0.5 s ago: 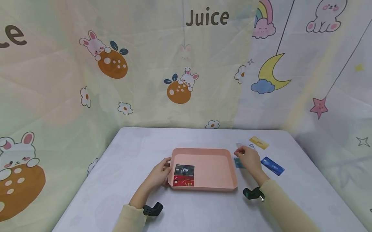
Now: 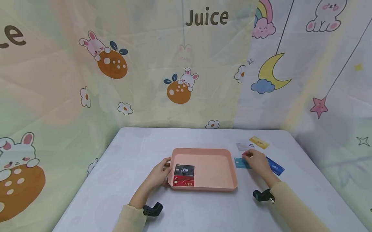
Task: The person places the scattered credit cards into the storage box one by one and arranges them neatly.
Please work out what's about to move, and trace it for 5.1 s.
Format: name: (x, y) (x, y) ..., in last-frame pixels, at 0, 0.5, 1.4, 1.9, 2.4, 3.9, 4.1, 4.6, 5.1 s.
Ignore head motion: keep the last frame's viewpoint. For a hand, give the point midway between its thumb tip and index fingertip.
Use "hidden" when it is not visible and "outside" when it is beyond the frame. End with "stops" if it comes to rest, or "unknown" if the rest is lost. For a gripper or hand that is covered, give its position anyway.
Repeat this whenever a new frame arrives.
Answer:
teal VIP card: (243, 164) (245, 163) (246, 163) (248, 165) (249, 166) (246, 153) (244, 152) (236, 149) (229, 150)
right hand: (246, 157) (251, 162) (253, 166) (256, 170) (257, 168) (260, 155) (258, 153) (251, 151) (243, 150)

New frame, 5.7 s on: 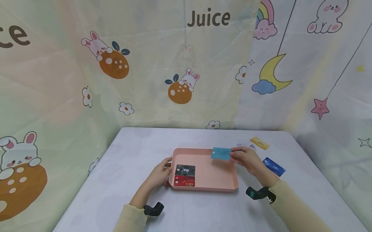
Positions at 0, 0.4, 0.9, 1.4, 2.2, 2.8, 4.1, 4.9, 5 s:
teal VIP card: (221, 154) (216, 157) (211, 158) (207, 157) (198, 157) (193, 158) (187, 160) stops
right hand: (233, 152) (227, 154) (221, 155) (215, 154) (208, 154) (203, 154) (193, 164) (189, 172) (190, 172)

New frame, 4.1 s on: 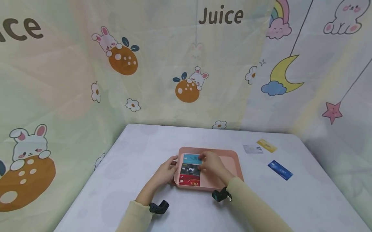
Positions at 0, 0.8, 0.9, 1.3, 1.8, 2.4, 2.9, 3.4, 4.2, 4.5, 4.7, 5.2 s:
dark blue VIP card: (280, 170) (280, 170) (280, 170) (280, 170) (280, 170) (277, 168) (274, 166) (278, 174) (261, 166) (263, 161) stops
right hand: (199, 164) (195, 171) (196, 171) (202, 167) (224, 163) (254, 160) (279, 167) (279, 170) (275, 166) (277, 163) stops

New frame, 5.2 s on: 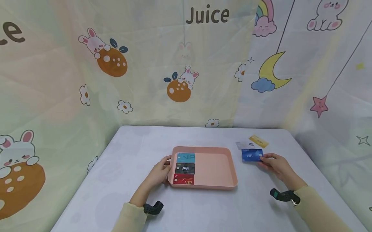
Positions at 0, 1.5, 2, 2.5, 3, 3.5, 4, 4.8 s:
dark blue VIP card: (252, 155) (254, 155) (251, 153) (247, 153) (241, 152) (236, 153) (230, 154) (220, 160)
right hand: (265, 158) (262, 157) (261, 154) (257, 152) (251, 151) (246, 150) (239, 152) (228, 156)

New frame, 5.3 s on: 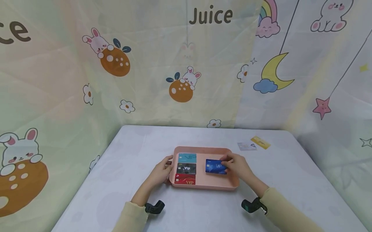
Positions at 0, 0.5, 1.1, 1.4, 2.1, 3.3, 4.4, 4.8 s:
dark blue VIP card: (216, 167) (214, 171) (213, 178) stops
right hand: (223, 163) (221, 168) (218, 174) (218, 176) (218, 176) (263, 149) (250, 146) (251, 149)

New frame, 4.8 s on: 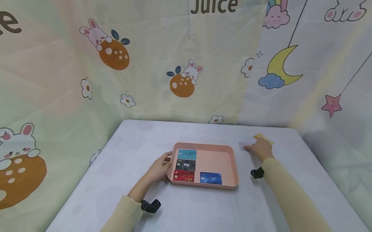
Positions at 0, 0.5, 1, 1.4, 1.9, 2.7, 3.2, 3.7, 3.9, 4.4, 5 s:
silver-white card: (246, 146) (245, 147) (242, 146) (240, 141) (232, 143) (219, 153) (213, 159) (212, 163) (212, 164) (211, 167) (210, 168)
right hand: (253, 148) (256, 150) (253, 148) (252, 142) (243, 144) (229, 150) (223, 157) (222, 161) (222, 162) (220, 166) (219, 161)

